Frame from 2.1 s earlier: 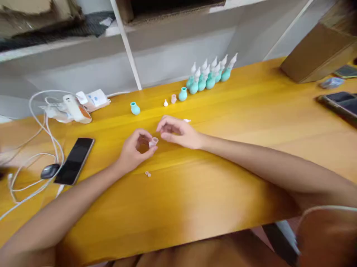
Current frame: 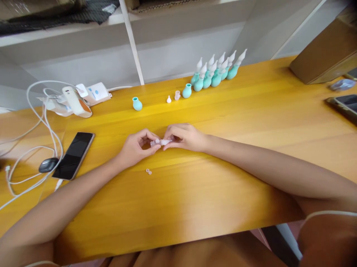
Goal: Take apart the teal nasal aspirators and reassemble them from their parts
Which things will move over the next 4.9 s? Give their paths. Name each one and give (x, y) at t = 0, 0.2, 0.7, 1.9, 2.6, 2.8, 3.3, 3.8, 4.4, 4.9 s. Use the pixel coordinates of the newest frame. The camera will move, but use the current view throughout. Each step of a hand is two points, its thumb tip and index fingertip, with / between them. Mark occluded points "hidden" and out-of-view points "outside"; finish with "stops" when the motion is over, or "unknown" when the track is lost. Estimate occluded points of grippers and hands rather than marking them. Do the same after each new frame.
clear plastic connector: (156, 142) (156, 143) (156, 145) (154, 142) (155, 139) (158, 128) (156, 132) (155, 133) (156, 138) (157, 137)
white nozzle tip: (165, 142) (164, 143) (165, 145) (161, 139) (163, 135) (168, 126) (165, 131) (162, 132) (163, 136) (164, 137)
teal bulb: (137, 105) (137, 105) (137, 105) (137, 105) (136, 104) (141, 114) (142, 134) (143, 137) (145, 141) (145, 140)
left hand: (160, 148)/(155, 143) (160, 148)/(156, 144) (161, 150)/(155, 147) (159, 144)/(156, 139) (137, 110)/(141, 99) (142, 114)/(145, 110) (143, 135)/(145, 129) (152, 137)/(146, 136) (154, 142)/(150, 137) (152, 141)/(149, 134)
right hand: (164, 152)/(167, 142) (163, 150)/(169, 144) (163, 152)/(170, 145) (160, 138)/(169, 144) (160, 131)/(170, 141) (169, 119)/(176, 134) (164, 124)/(173, 135) (161, 129)/(170, 138) (165, 139)/(170, 141) (164, 143)/(171, 143)

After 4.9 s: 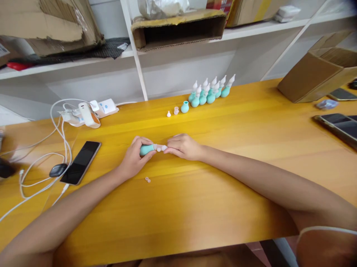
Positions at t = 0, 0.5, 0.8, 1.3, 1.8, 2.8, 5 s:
clear plastic connector: (158, 148) (160, 151) (160, 150) (162, 153) (161, 153) (162, 157) hidden
white nozzle tip: (164, 148) (166, 150) (166, 150) (167, 151) (167, 152) (167, 155) (226, 88)
teal bulb: (147, 150) (149, 153) (149, 152) (151, 154) (150, 155) (152, 159) (219, 99)
left hand: (153, 150)/(150, 145) (155, 154)/(153, 151) (156, 153)/(153, 151) (157, 156)/(155, 154) (157, 157)/(155, 153) (159, 161)/(156, 158) (160, 160)/(162, 151)
right hand: (163, 153)/(170, 153) (167, 156)/(170, 153) (167, 156)/(172, 152) (167, 158)/(175, 151) (167, 160)/(174, 152) (167, 162)/(174, 154) (226, 69)/(238, 69)

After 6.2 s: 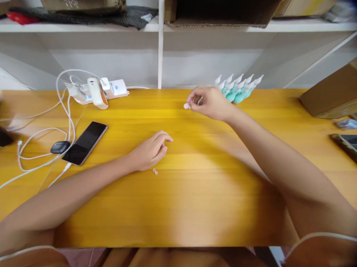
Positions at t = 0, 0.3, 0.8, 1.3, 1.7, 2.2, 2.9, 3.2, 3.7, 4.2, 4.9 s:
white nozzle tip: (187, 106) (184, 113) (180, 125) (175, 138) (174, 143) (172, 145) (173, 146) (172, 146) (165, 145) (167, 148) (170, 148)
clear plastic connector: (192, 103) (192, 103) (192, 103) (192, 103) (192, 103) (192, 103) (192, 103) (192, 103) (192, 103) (191, 104) (187, 134)
small clear valve ring: (154, 170) (154, 170) (154, 170) (163, 156) (171, 144) hidden hidden hidden hidden hidden hidden
left hand: (165, 147)/(171, 143) (161, 150)/(164, 152) (149, 173)/(154, 171) (163, 153)/(163, 152) (169, 146)/(171, 145) (171, 147)/(167, 146) (171, 148)/(166, 146) (170, 146)/(166, 145) (168, 147)/(166, 144) (169, 147)/(167, 146) (155, 142)/(159, 139)
right hand: (188, 106)/(188, 105) (181, 144)/(181, 143) (171, 137)/(176, 135) (173, 128)/(173, 134) (173, 133)/(171, 139) (173, 135)/(169, 141) (173, 136)/(169, 143) (173, 136)/(169, 143) (169, 139)/(168, 138) (198, 102)/(189, 100) (190, 137)/(189, 139)

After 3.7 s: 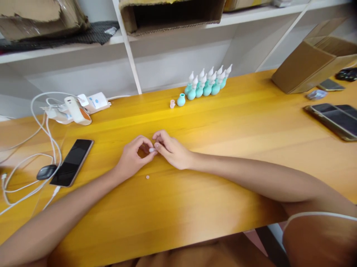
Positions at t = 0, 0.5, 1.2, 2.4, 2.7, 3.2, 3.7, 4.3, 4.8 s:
clear plastic connector: (172, 104) (172, 105) (172, 135) (168, 153) (166, 159) (167, 161) (167, 161) (166, 163) (167, 170)
small clear valve ring: (147, 177) (147, 177) (147, 177) (159, 165) (160, 163) (161, 164) (163, 164) hidden hidden
left hand: (155, 151)/(152, 149) (156, 151)/(155, 150) (142, 149)/(146, 145) (161, 167)/(157, 164) (162, 166)/(160, 164) (163, 167)/(161, 165) (163, 166)/(162, 165) (164, 169)/(161, 164) (165, 179)/(163, 164)
right hand: (154, 144)/(153, 142) (177, 102)/(170, 102) (176, 137)/(175, 139) (163, 158)/(168, 158) (163, 166)/(165, 164) (165, 170)/(166, 166) (165, 171)/(166, 167) (166, 171)/(166, 168) (170, 175)/(166, 174)

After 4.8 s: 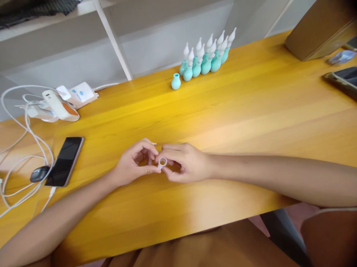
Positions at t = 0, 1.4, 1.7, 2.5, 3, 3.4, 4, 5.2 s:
white nozzle tip: (153, 143) (153, 143) (153, 143) (153, 143) (153, 143) (157, 134) (163, 146) (161, 155)
clear plastic connector: (162, 162) (163, 165) (162, 172) (147, 158) (136, 149) (140, 147) (150, 149) (151, 155)
left hand: (160, 172)/(156, 157) (162, 176)/(155, 157) (158, 176)/(158, 161) (149, 161)/(151, 155) (141, 149)/(135, 146) (147, 145)/(141, 142) (155, 153)/(153, 147) (157, 159)/(152, 156)
right hand: (165, 168)/(161, 168) (163, 171)/(158, 168) (162, 176)/(153, 170) (163, 131)/(172, 139) (153, 152)/(150, 142) (158, 139)/(156, 137) (164, 152)/(159, 145) (165, 156)/(163, 155)

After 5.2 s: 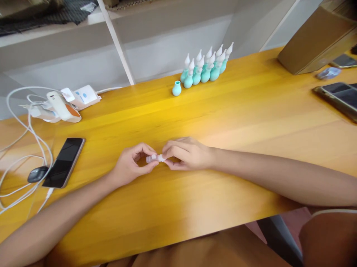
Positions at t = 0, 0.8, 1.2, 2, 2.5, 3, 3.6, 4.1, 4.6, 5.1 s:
white nozzle tip: (161, 158) (162, 161) (161, 163) (161, 163) (158, 157) (156, 157) (152, 158) (149, 155) (150, 151) (145, 148)
clear plastic connector: (152, 158) (153, 164) (153, 164) (153, 165) (149, 157) (147, 156) (147, 151) (151, 147) (153, 144) (152, 143)
teal bulb: (177, 89) (177, 89) (177, 89) (177, 89) (177, 89) (177, 89) (173, 90) (165, 96) (166, 96) (170, 130)
left hand: (158, 162)/(152, 159) (159, 167)/(156, 166) (159, 167)/(156, 166) (158, 168)/(155, 167) (156, 161)/(152, 153) (156, 161)/(151, 153) (155, 159)/(154, 152) (153, 155)/(152, 144) (153, 151)/(150, 147) (151, 150)/(147, 145)
right hand: (165, 159)/(164, 158) (165, 163)/(167, 163) (165, 164)/(168, 165) (164, 165)/(168, 166) (162, 161)/(160, 157) (174, 112)/(171, 104) (170, 97)/(171, 82) (163, 99)/(158, 90) (162, 99)/(163, 95) (162, 139)/(166, 126)

